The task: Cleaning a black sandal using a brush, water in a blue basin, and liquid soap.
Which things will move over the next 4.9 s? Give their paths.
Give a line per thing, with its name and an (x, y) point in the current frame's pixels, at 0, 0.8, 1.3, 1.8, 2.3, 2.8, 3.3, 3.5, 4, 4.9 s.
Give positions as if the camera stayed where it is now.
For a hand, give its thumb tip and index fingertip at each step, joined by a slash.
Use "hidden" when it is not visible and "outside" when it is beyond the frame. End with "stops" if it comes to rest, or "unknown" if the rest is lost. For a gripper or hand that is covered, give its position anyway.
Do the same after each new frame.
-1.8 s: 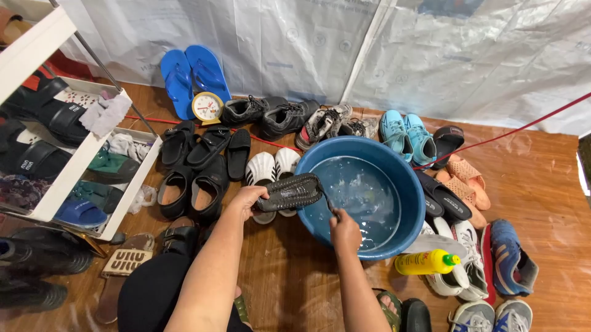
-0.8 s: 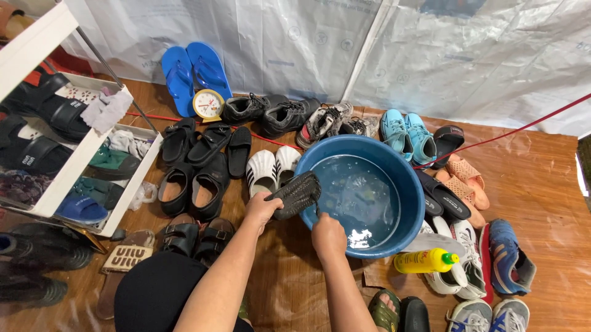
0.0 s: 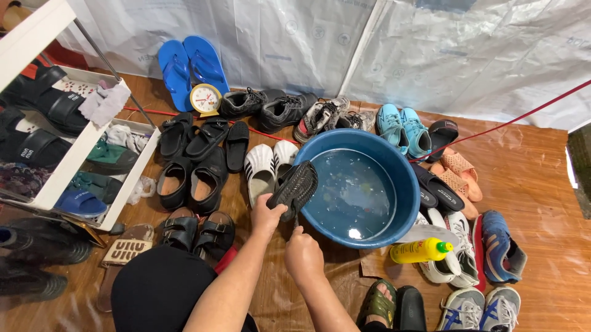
dark toothbrush: (296, 219) (317, 187) (303, 205) (304, 202) (302, 201) (338, 183) (340, 196) (308, 199) (308, 189) (339, 190)
left hand: (283, 208)/(273, 198) (281, 212)/(270, 199) (284, 214)/(274, 199) (284, 211)/(272, 197) (281, 211)/(269, 197) (279, 202)/(268, 193) (274, 190)/(267, 182) (273, 188)/(270, 180) stops
right hand: (297, 242)/(301, 235) (321, 189)/(320, 190) (301, 224)/(306, 213) (303, 220)/(309, 206) (301, 221)/(305, 210) (341, 206)/(341, 195) (345, 217)/(345, 206) (322, 217)/(316, 201) (332, 194)/(322, 189) (347, 198)/(342, 189)

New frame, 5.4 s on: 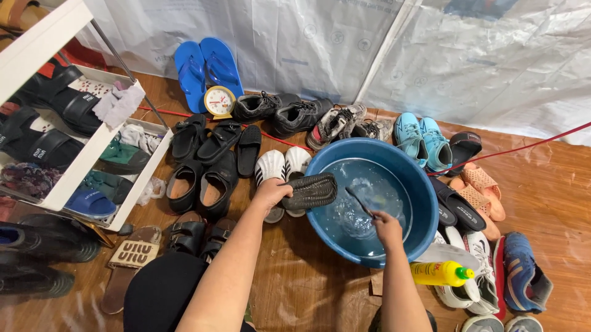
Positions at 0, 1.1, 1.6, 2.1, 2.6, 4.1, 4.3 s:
dark toothbrush: (363, 204) (360, 201) (355, 204) (351, 205) (368, 214) (363, 210) (343, 207)
right hand: (375, 221)/(370, 214) (375, 214)/(371, 206) (371, 221)/(365, 211) (368, 215)/(365, 209) (383, 224)/(378, 220) (378, 227)/(372, 222) (347, 218)/(344, 209)

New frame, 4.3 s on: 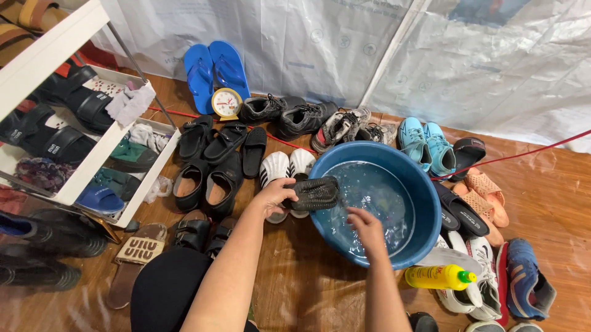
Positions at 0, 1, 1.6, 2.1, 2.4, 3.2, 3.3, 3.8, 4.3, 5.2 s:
dark toothbrush: (346, 207) (316, 213) (326, 222) (319, 220) (364, 220) (329, 214) (338, 208) (338, 209) (324, 214) (357, 229)
left hand: (298, 200)/(293, 181) (299, 187)/(292, 179) (298, 185)/(300, 186) (296, 183)/(299, 184) (295, 182)/(289, 182) (297, 180)/(291, 182) (297, 180)/(291, 183) (296, 180)/(290, 182) (296, 180)/(289, 182) (301, 195)/(294, 181)
right hand: (351, 218)/(348, 209) (322, 225)/(319, 220) (335, 242)/(331, 236) (326, 237)/(323, 231) (376, 234)/(375, 231) (335, 224)/(335, 221) (348, 225)/(347, 223) (347, 224)/(346, 221) (334, 226)/(332, 223) (372, 238)/(367, 236)

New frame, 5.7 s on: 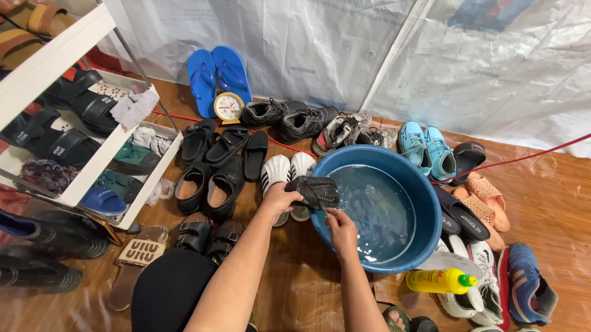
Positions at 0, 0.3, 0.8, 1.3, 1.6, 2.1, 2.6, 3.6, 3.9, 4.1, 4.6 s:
dark toothbrush: (322, 206) (321, 206) (323, 207) (368, 211) (362, 221) (326, 211) (338, 210) (367, 216) (360, 210) (330, 216) (328, 219)
right hand: (329, 217)/(327, 212) (331, 216)/(329, 211) (332, 217)/(330, 212) (375, 232)/(371, 225) (376, 237)/(370, 232) (331, 221)/(329, 218) (341, 217)/(341, 214) (374, 230)/(374, 229) (370, 228)/(370, 224) (337, 226)/(336, 221) (335, 229)/(335, 225)

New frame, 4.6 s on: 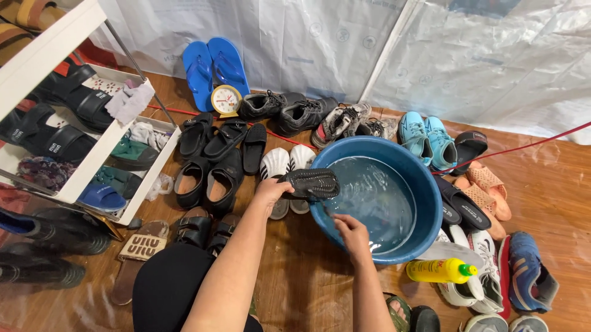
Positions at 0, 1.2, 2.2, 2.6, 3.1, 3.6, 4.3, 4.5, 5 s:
dark toothbrush: (327, 211) (345, 201) (371, 211) (347, 202) (343, 189) (347, 189) (370, 202) (375, 227) (331, 196)
left hand: (293, 191)/(291, 188) (305, 192)/(299, 187) (300, 194)/(295, 185) (295, 191)/(291, 184) stops
right hand: (334, 221)/(334, 217) (350, 215)/(348, 208) (380, 224)/(380, 223) (357, 216)/(355, 209) (359, 201)/(357, 195) (363, 198)/(359, 192) (386, 215)/(383, 211) (391, 231)/(388, 233) (348, 204)/(343, 198)

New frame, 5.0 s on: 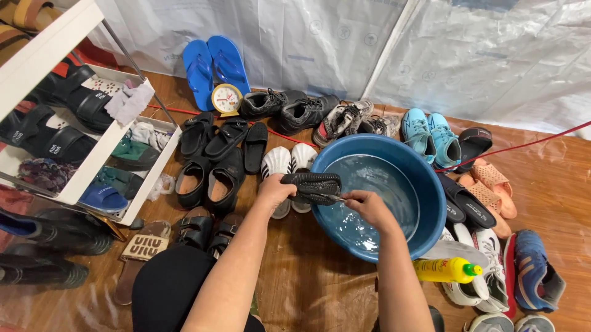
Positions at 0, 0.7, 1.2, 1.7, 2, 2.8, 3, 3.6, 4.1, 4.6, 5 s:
dark toothbrush: (331, 196) (340, 200) (333, 198) (352, 208) (374, 226) (348, 202) (339, 200) (350, 204) (363, 202) (352, 199) (354, 202)
right hand: (348, 204)/(343, 199) (359, 212)/(356, 207) (350, 207)/(347, 202) (367, 218)/(365, 214) (395, 231)/(392, 233) (365, 214)/(363, 210) (356, 211)/(354, 206) (361, 219)/(362, 213) (375, 219)/(375, 216) (361, 214)/(360, 208) (365, 218)/(365, 215)

